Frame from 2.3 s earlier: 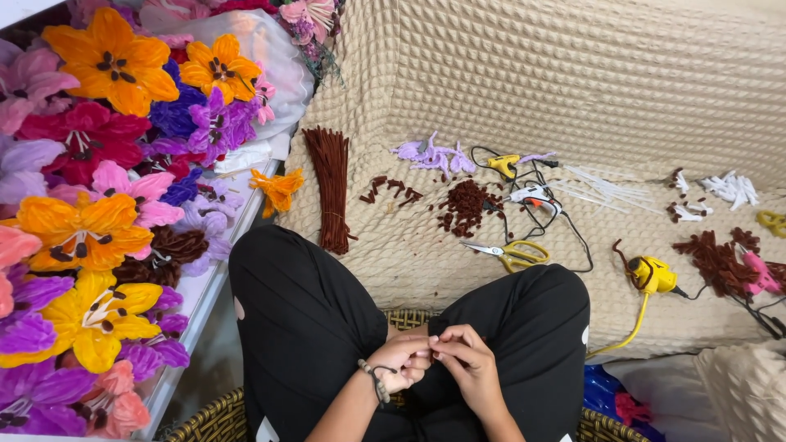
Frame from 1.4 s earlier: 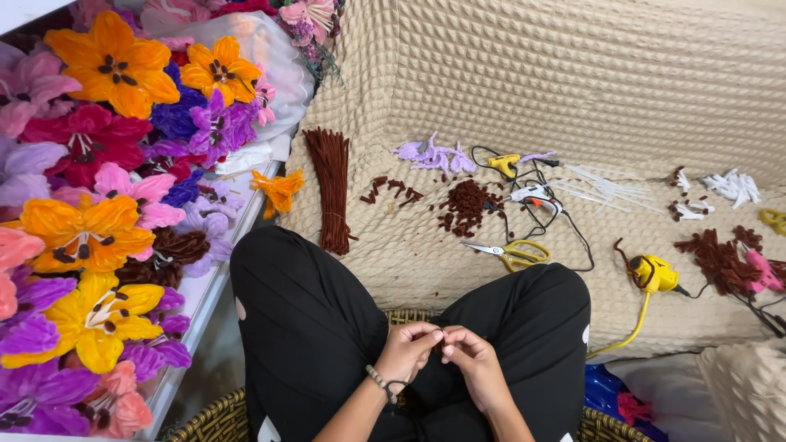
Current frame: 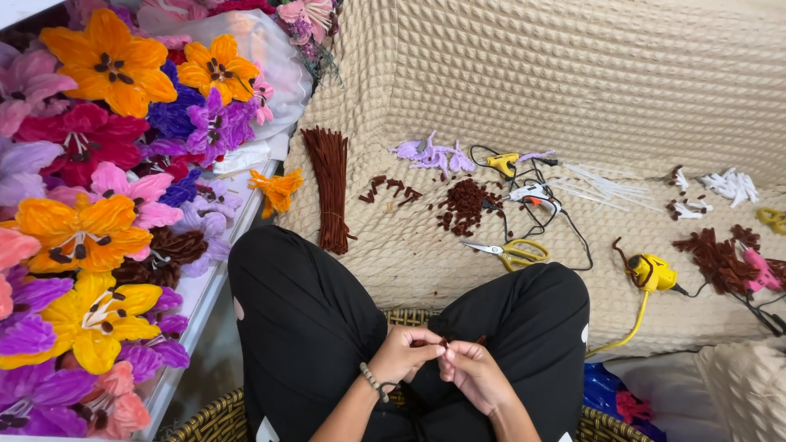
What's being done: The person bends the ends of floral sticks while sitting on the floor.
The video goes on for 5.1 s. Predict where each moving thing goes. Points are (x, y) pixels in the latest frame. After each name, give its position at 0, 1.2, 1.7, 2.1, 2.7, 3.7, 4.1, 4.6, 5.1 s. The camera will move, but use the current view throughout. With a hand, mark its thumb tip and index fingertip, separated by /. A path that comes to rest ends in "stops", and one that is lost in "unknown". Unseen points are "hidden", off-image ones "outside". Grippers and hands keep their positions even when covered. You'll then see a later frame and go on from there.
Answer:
left hand: (440, 349)/(443, 348) (436, 342)/(438, 340) (432, 336)/(436, 335) (430, 336)/(434, 334) (421, 328)/(430, 327) (432, 334)/(435, 340) (436, 337)/(437, 344) (439, 347)/(442, 348) (434, 355)/(433, 361)
right hand: (447, 351)/(445, 359) (445, 341)/(440, 351) (440, 341)/(430, 343) (432, 349)/(428, 348) (443, 349)/(436, 343) (442, 348)/(434, 351) (441, 349)/(438, 358) (449, 342)/(441, 354) (444, 352)/(434, 350)

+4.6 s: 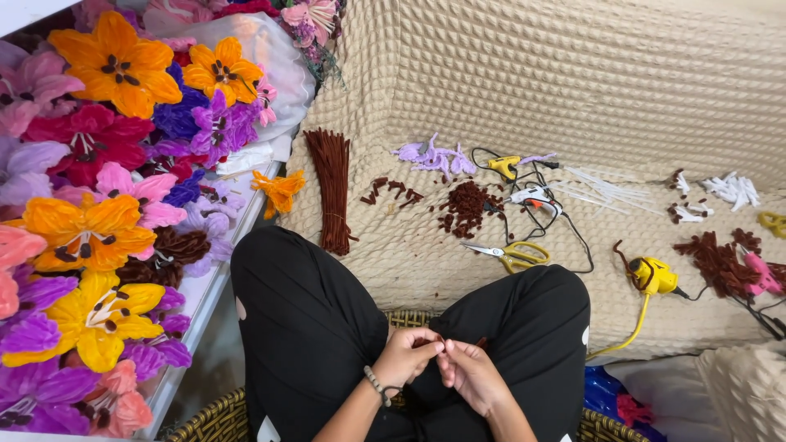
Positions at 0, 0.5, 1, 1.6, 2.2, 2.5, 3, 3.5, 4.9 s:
left hand: (439, 346)/(442, 348) (434, 354)/(434, 360) (430, 339)/(430, 342) (433, 339)/(433, 343) (416, 321)/(426, 343) (372, 292)/(383, 312) (366, 290)/(377, 312) (368, 293)/(378, 316) (373, 301)/(383, 325)
right hand: (450, 341)/(441, 353) (445, 351)/(435, 349) (438, 351)/(436, 341) (442, 348)/(442, 342) (431, 358)/(421, 343) (435, 321)/(433, 310) (395, 319)/(400, 322) (388, 318)/(392, 322) (378, 314)/(380, 319)

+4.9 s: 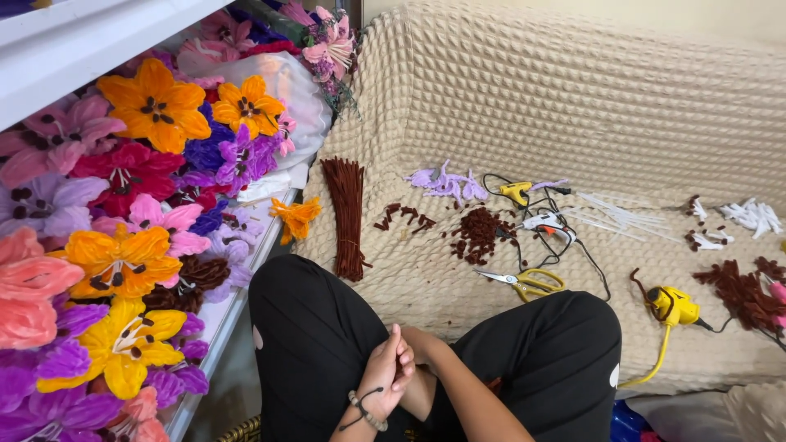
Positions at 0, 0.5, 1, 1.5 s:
short brown pipe cleaner piece: hidden (424, 340) (438, 359) (438, 356)
left hand: (390, 326)/(400, 350) (409, 326)/(424, 338) (435, 350)/(440, 357) (433, 348)/(437, 359)
right hand: (394, 340)/(397, 344) (434, 343)/(432, 337) (445, 358)/(439, 356) (445, 366)/(438, 357)

